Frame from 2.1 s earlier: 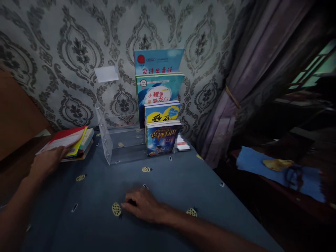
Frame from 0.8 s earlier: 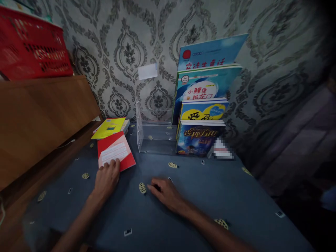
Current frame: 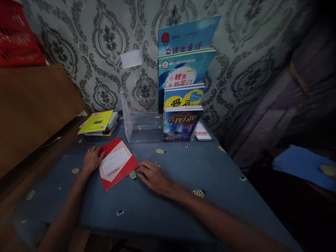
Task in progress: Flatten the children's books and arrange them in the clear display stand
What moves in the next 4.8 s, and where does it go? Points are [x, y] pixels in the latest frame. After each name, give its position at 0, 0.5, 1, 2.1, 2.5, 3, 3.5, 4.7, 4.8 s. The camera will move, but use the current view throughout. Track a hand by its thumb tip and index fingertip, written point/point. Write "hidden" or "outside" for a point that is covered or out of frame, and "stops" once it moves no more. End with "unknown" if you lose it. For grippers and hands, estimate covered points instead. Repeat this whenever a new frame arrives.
red children's picture book: [117, 162] [131, 179] [171, 182] [201, 177] [201, 177] [203, 178] [203, 178] [203, 175] [203, 175]
left hand: [104, 151]/[102, 148] [118, 160]/[118, 155] [154, 157]/[154, 151] [181, 152]/[182, 148] [179, 154]/[180, 150] [179, 154]/[180, 149] [179, 154]/[181, 149] [182, 156]/[182, 150] [182, 156]/[181, 149]
right hand: [138, 174]/[137, 174] [147, 188]/[144, 185] [173, 174]/[168, 170] [188, 156]/[182, 150] [186, 157]/[181, 149] [193, 153]/[189, 145] [199, 151]/[195, 145] [192, 157]/[186, 149] [195, 155]/[190, 146]

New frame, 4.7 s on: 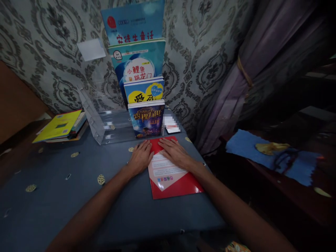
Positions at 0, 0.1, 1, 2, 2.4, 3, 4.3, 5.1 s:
red children's picture book: [171, 167] [171, 167] [169, 166] [171, 164] [170, 165] [169, 166] [166, 165] [170, 173]
left hand: [152, 151]/[153, 145] [152, 151]/[152, 145] [168, 152]/[170, 144] [192, 199]/[200, 184] [193, 197]/[201, 188] [157, 157]/[158, 148] [155, 202]/[161, 188] [152, 189]/[157, 171]
right hand: [161, 151]/[156, 143] [164, 148]/[161, 140] [175, 134]/[168, 132] [173, 135]/[168, 136] [171, 138]/[167, 135] [169, 145]/[165, 138] [166, 164]/[163, 153] [167, 188]/[164, 170]

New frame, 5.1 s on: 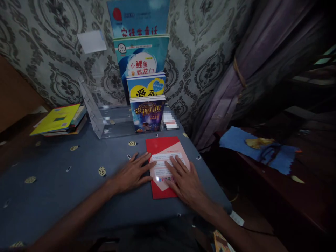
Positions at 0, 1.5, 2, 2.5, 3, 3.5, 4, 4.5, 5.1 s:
red children's picture book: [169, 165] [168, 156] [162, 142] [157, 151] [159, 160] stops
left hand: [152, 179]/[156, 163] [140, 159]/[147, 157] [134, 148]/[139, 150] [135, 151]/[140, 145] [140, 156]/[139, 147] [137, 152]/[139, 145] [136, 147]/[139, 140] stops
right hand: [166, 178]/[163, 163] [180, 147]/[181, 133] [169, 145]/[167, 143] [165, 143]/[166, 142] [162, 149]/[166, 144] [165, 150]/[164, 143] [144, 153]/[135, 146] [151, 144]/[147, 138] [163, 134]/[156, 132]

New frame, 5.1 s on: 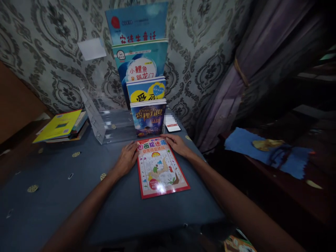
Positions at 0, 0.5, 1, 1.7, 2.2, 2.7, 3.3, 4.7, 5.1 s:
left hand: [138, 151]/[140, 145] [150, 149]/[152, 143] [167, 157]/[172, 152] [177, 185]/[187, 184] [169, 179]/[178, 174] [137, 149]/[141, 144] stops
right hand: [165, 138]/[158, 136] [164, 135]/[158, 135] [164, 135]/[159, 138] [163, 135]/[160, 139] [163, 136]/[159, 139] [154, 148]/[149, 144] [147, 184]/[133, 184] [167, 175]/[162, 159] [156, 146]/[154, 139]

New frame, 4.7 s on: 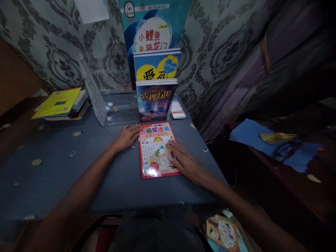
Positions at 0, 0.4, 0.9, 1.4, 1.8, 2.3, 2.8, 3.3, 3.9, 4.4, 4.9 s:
left hand: [139, 133]/[144, 128] [139, 134]/[144, 129] [140, 134]/[144, 128] [141, 132]/[143, 128] [154, 131]/[154, 129] [169, 122]/[163, 123] [166, 121]/[164, 125] [162, 126]/[163, 122] [169, 140]/[169, 134] [175, 175]/[176, 162] [174, 173]/[176, 163]
right hand: [169, 159]/[165, 144] [159, 131]/[158, 124] [164, 129]/[161, 124] [174, 122]/[169, 119] [173, 122]/[170, 119] [173, 126]/[167, 123] [174, 123]/[173, 118] [170, 123]/[167, 117] [170, 125]/[168, 125] stops

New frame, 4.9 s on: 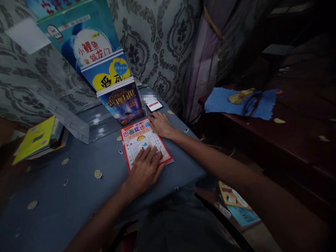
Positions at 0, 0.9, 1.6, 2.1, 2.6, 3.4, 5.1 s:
red children's picture book: [145, 145] [144, 146] [147, 147] [146, 147] [146, 147] [141, 143] [130, 129]
left hand: [162, 164]/[162, 154] [156, 165]/[161, 155] [132, 143]/[128, 135] [123, 136]/[121, 132] [126, 137]/[128, 135] [123, 136]/[124, 135] [118, 140]/[103, 131]
right hand: [149, 122]/[148, 119] [152, 144]/[147, 138] [141, 134]/[142, 125] [140, 132]/[142, 123] [141, 128]/[141, 123] [141, 126]/[142, 122] [141, 129]/[138, 128]

